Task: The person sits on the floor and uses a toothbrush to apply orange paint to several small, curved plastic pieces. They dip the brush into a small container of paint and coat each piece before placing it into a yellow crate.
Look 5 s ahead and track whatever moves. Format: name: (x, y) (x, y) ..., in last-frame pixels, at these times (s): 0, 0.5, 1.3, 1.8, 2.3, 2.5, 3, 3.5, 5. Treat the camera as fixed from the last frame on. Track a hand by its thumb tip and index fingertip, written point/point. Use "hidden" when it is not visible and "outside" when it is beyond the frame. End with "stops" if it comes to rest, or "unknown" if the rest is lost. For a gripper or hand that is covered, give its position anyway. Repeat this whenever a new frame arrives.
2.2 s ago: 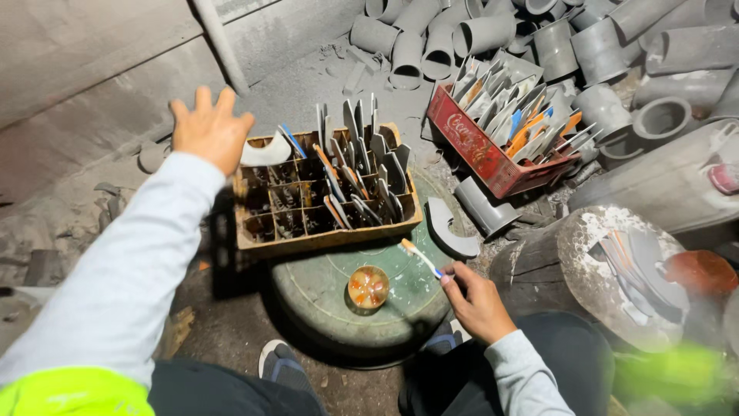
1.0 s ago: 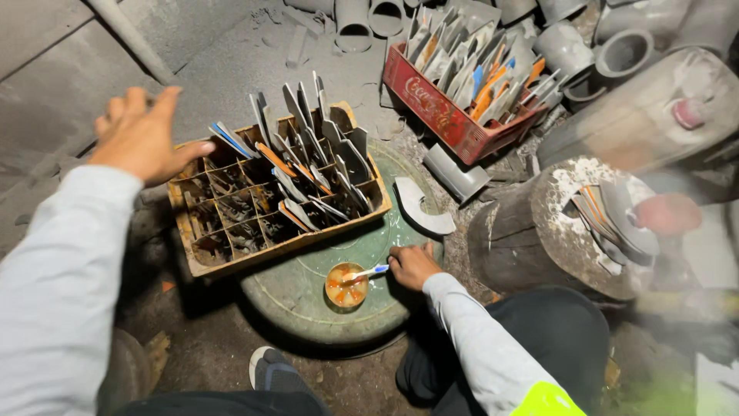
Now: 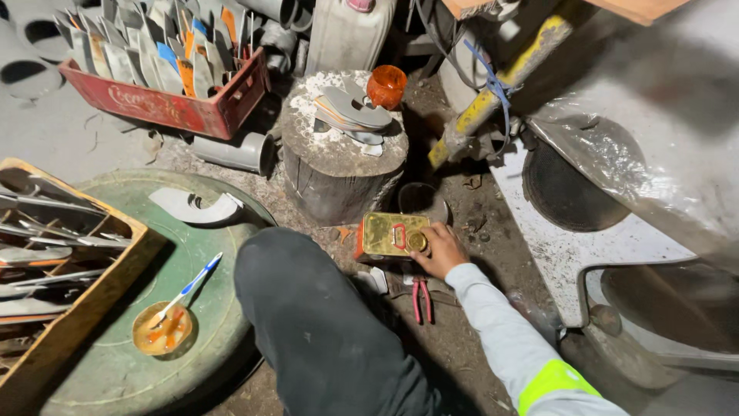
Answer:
gold and red tin can: (393, 238) (391, 237) (408, 236) (398, 232) (399, 231) (400, 229) (390, 230) stops
round metal screw cap: (417, 242) (416, 242) (398, 171) (372, 145) (375, 163) (377, 171) (370, 172) (358, 154) (343, 147)
right hand: (414, 252)/(422, 226) (409, 252)/(421, 232) (402, 180)/(403, 159) (380, 150)/(385, 146) (378, 168)/(378, 162) (375, 172)/(378, 167) (370, 178)/(372, 173) (371, 156)/(361, 150) (411, 305)/(435, 290)

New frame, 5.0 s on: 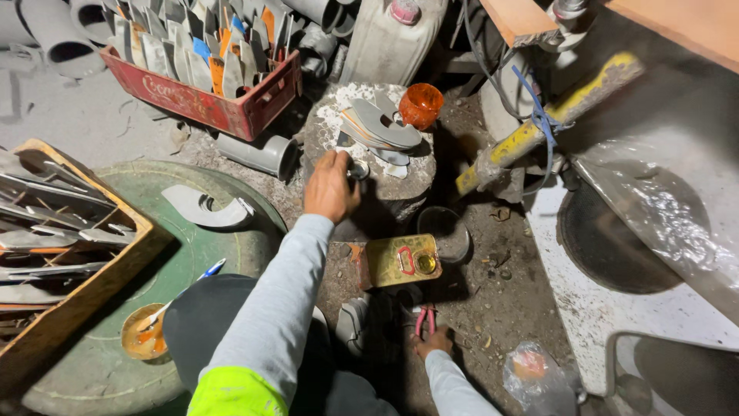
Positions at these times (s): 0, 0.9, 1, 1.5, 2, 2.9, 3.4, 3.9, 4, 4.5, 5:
gold and red tin can: (397, 261) (390, 261) (388, 264) (364, 285) (339, 314) (345, 353) (338, 344) (274, 350) (233, 369) outside outside
round metal screw cap: (358, 170) (345, 181) stops
pink-handled pliers: (424, 319) (472, 302) (462, 305) (430, 338) (398, 367) (409, 395) (456, 372) (499, 289) (517, 278) (453, 239) (406, 246)
small gold inner seal: (426, 263) (426, 263) (426, 263) (426, 263) (369, 295) (380, 332) (415, 292) (456, 192) (466, 169) (403, 131) (372, 173)
left hand: (357, 194)/(349, 168) (372, 305)/(369, 234) (368, 309)/(366, 236) (353, 330)/(343, 255) (331, 363)/(312, 286) (335, 407)/(322, 322) (327, 392)/(311, 313) outside/(192, 313) outside/(86, 327) outside outside
right hand: (412, 338)/(439, 325) (478, 327)/(478, 301) (470, 325)/(467, 291) (448, 342)/(447, 309) (438, 355)/(423, 325) (449, 391)/(430, 365) (481, 365)/(481, 343) (515, 286)/(514, 266) (523, 272)/(520, 251) (467, 227)/(469, 208) (427, 245)/(427, 220)

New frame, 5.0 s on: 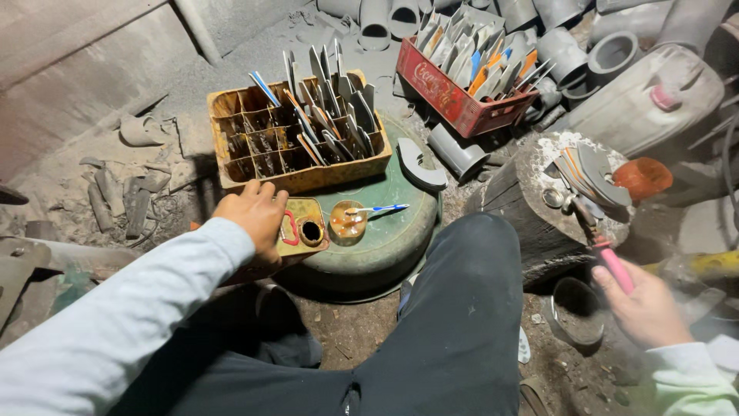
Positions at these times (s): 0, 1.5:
gold and red tin can: (291, 229) (235, 192)
pink-handled pliers: (604, 247) (568, 267)
small gold inner seal: (569, 201) (529, 236)
left hand: (276, 263)/(281, 192) (292, 200)/(282, 190)
right hand: (599, 273)/(605, 259) (565, 288)/(571, 288)

